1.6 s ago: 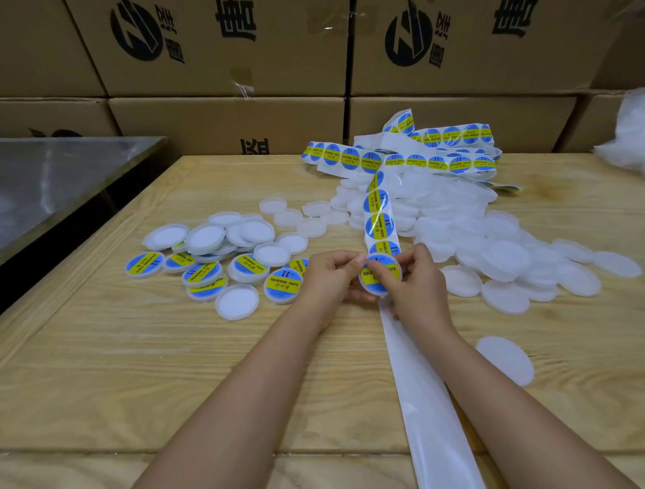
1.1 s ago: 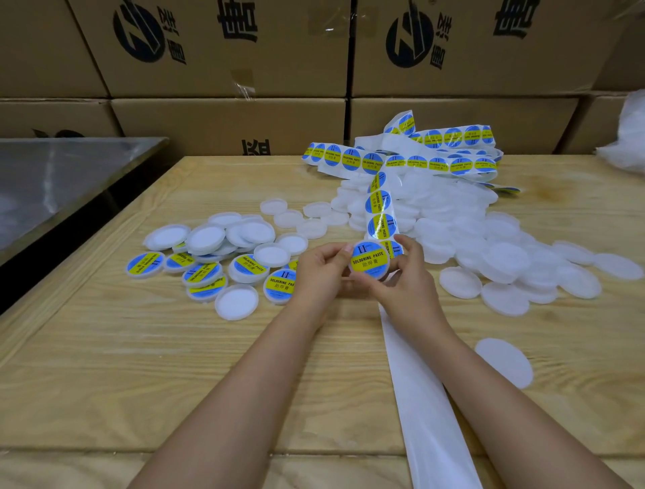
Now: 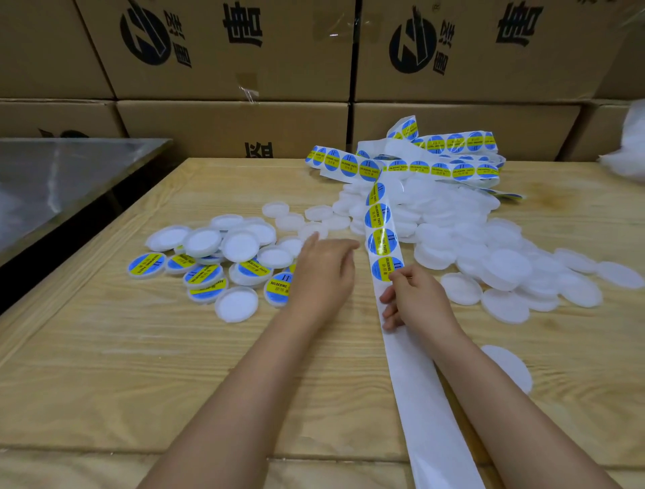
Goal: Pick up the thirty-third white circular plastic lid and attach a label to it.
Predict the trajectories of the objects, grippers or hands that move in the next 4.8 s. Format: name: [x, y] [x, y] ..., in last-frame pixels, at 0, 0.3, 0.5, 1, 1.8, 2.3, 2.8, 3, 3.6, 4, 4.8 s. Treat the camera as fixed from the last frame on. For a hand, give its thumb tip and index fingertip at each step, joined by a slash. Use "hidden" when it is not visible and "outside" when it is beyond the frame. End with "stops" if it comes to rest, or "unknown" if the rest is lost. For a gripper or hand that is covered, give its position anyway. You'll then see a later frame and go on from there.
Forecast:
white plastic lid: [312, 231] [312, 231] [312, 231] [312, 231] [312, 231] [312, 231] [312, 231] [319, 238] [342, 261] [360, 278] [364, 262]
strip of round labels: [387, 297] [381, 305] [376, 306] [377, 304] [381, 300] [389, 300] [385, 328] stops
round blue and yellow label: [386, 268] [382, 281] [377, 280] [371, 277] [380, 261] [402, 250] [394, 255] [392, 255] [402, 239] [389, 238] [401, 240]
left hand: [346, 252]/[356, 242] [374, 272]/[375, 250] [375, 277]/[375, 254] [370, 274]/[365, 268] [362, 264]/[370, 254] [375, 287]/[397, 231] [341, 269]/[356, 232] [332, 256]/[325, 223] [351, 235]/[353, 240] [348, 248]/[362, 258] [346, 250]/[364, 258]
right hand: [399, 277]/[388, 284] [399, 280]/[391, 287] [393, 281]/[384, 284] [402, 277]/[390, 268] [396, 250]/[388, 262] [406, 253]/[408, 257] [400, 262]/[395, 262] [399, 261]/[396, 261] [391, 269]/[402, 243] [377, 270]/[388, 242] [376, 267]/[403, 242]

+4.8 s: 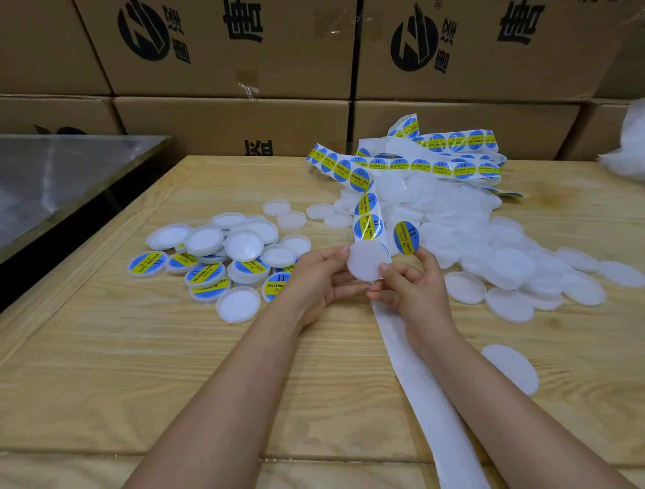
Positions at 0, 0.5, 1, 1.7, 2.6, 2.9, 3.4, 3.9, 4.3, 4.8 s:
white plastic lid: [369, 260] [364, 267] [369, 272] [372, 275] [386, 264] [380, 266] [383, 269] [388, 271] [367, 260] [381, 266]
round blue and yellow label: [405, 238] [377, 262] [371, 271] [371, 274] [389, 260] [380, 263] [382, 268] [388, 269] [371, 258] [379, 265]
left hand: [350, 248]/[368, 256] [351, 246]/[363, 262] [357, 250]/[367, 266] [361, 259]/[369, 267] [369, 258]/[366, 265] [360, 252]/[367, 263] [366, 259]/[375, 266] [369, 260]/[381, 267] [351, 250]/[363, 256] [363, 260]/[373, 250]
right hand: [381, 265]/[407, 240] [381, 257]/[376, 270] [376, 264]/[376, 286] [376, 266]/[380, 292] [378, 263]/[387, 249] [367, 261]/[386, 244] [403, 254]/[385, 276] [373, 256]/[380, 272] [376, 258]/[366, 255] [402, 252]/[388, 286]

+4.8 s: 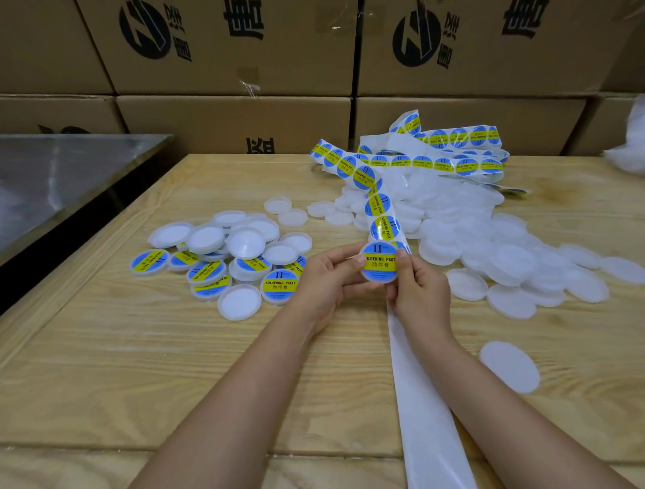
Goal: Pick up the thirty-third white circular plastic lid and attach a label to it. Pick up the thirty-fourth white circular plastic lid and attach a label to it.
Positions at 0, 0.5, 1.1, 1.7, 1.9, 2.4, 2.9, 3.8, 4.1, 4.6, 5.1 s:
white plastic lid: [380, 262] [332, 254] [280, 246] stops
strip of round labels: [395, 323] [396, 304] [393, 302] [386, 306] [386, 308] [388, 308] [387, 308] [388, 304] [385, 305] [391, 297] [395, 322]
round blue and yellow label: hidden [392, 256] [392, 256] [382, 279] [381, 281] [380, 275] [378, 273] [377, 247] [381, 252] [395, 249] [403, 246]
left hand: [364, 257]/[374, 247] [290, 215]/[296, 199] [321, 241]/[322, 222] [386, 283]/[378, 259] [386, 283]/[378, 264] [377, 283]/[378, 263] [377, 281]/[377, 265] [358, 251]/[369, 246] [370, 274]/[376, 255] [380, 295]/[373, 229] [352, 261]/[358, 226]
right hand: [403, 249]/[389, 283] [404, 258]/[386, 268] [409, 260]/[395, 261] [413, 263]/[399, 260] [409, 262]/[396, 263] [414, 259]/[397, 261] [409, 254]/[386, 264] [403, 250]/[398, 266] [394, 256]/[395, 262] [405, 253]/[408, 263] [410, 260]/[409, 262]

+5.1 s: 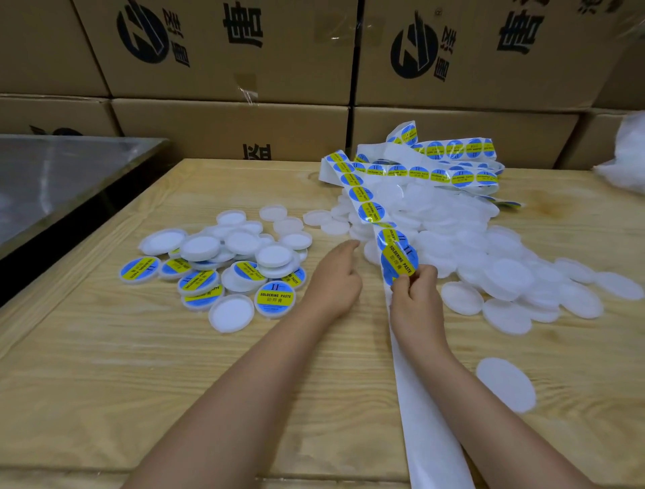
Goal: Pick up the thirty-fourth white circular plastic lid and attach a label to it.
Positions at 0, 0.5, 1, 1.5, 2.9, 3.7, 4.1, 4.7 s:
white plastic lid: [372, 251] [372, 261] [363, 283] [364, 269] [364, 280] [364, 281] [369, 277] [370, 272]
round blue and yellow label: [399, 259] [404, 257] [396, 248] [403, 247] [365, 279] [365, 281] [370, 275] [376, 272]
left hand: [347, 272]/[354, 237] [385, 274]/[360, 257] [348, 283]/[343, 240] [347, 261]/[356, 257] [350, 262]/[360, 271] [352, 266]/[360, 275] [358, 264]/[363, 270] [369, 277]/[364, 277]
right hand: [406, 272]/[405, 275] [406, 270]/[411, 272] [383, 275]/[396, 261] [378, 271]/[397, 257] [370, 281]/[369, 294] [372, 285]/[375, 298] [374, 277]/[374, 290] [368, 274]/[372, 290]

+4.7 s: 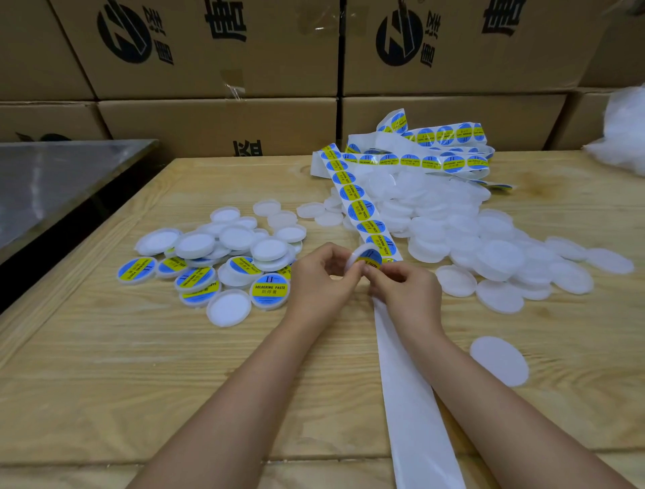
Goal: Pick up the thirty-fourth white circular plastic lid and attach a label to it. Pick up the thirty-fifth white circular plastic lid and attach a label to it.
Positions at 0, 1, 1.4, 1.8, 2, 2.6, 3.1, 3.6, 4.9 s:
white plastic lid: [363, 259] [369, 272] [375, 274] [363, 269] [359, 268] [365, 272] [330, 246] hidden [268, 243]
round blue and yellow label: [369, 259] [369, 272] [375, 274] [363, 269] [359, 268] [365, 272] [331, 246] hidden hidden
left hand: [362, 264]/[357, 265] [352, 259]/[370, 261] [357, 263]/[376, 261] [344, 259]/[363, 261] [339, 256]/[359, 259] [356, 260]/[368, 259] [318, 236]/[326, 229] [272, 247]/[271, 230] [422, 240]/[426, 225]
right hand: [361, 262]/[367, 277] [382, 251]/[385, 273] [363, 257]/[384, 270] [351, 272]/[371, 262] [364, 267]/[369, 263] [366, 263]/[377, 271] [361, 251]/[373, 256] [379, 250]/[371, 272] unknown

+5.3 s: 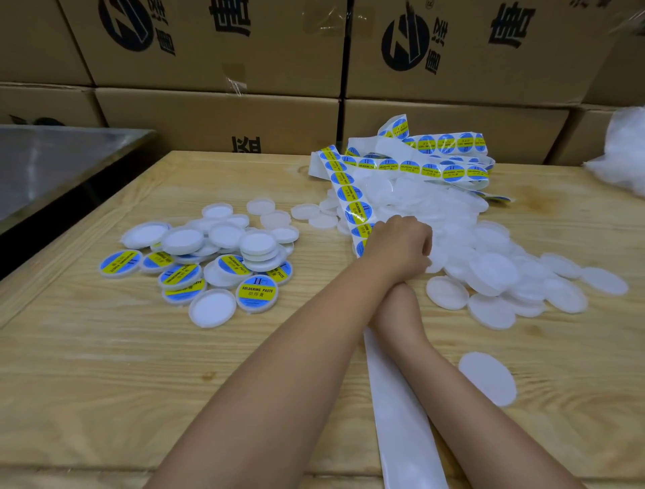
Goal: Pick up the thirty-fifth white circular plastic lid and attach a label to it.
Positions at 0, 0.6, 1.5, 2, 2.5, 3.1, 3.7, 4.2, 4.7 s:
white plastic lid: [433, 260] [431, 253] [334, 280] [335, 284] [314, 268] [314, 268] [314, 268] [326, 272] [338, 275]
strip of round labels: [375, 348] [374, 349] [371, 334] [372, 330] [376, 322] [383, 320] [376, 312] [371, 307] [371, 307]
round blue and yellow label: hidden hidden hidden [364, 283] [367, 286] [374, 289] [367, 269] [369, 261] [377, 256]
left hand: [430, 257]/[427, 247] [432, 247]/[426, 246] [323, 278]/[337, 268] [345, 287]/[345, 268] [372, 288]/[372, 261] [371, 292]/[366, 274] [358, 281]/[361, 269] [358, 277]/[363, 258] [351, 286]/[326, 233]
right hand: [401, 276]/[368, 302] [368, 297]/[367, 306] [351, 275]/[352, 272] [371, 266]/[358, 280] [411, 257]/[380, 266] [419, 254]/[395, 261] [399, 258]/[383, 258] [378, 264]/[372, 270] [383, 265]/[381, 268]

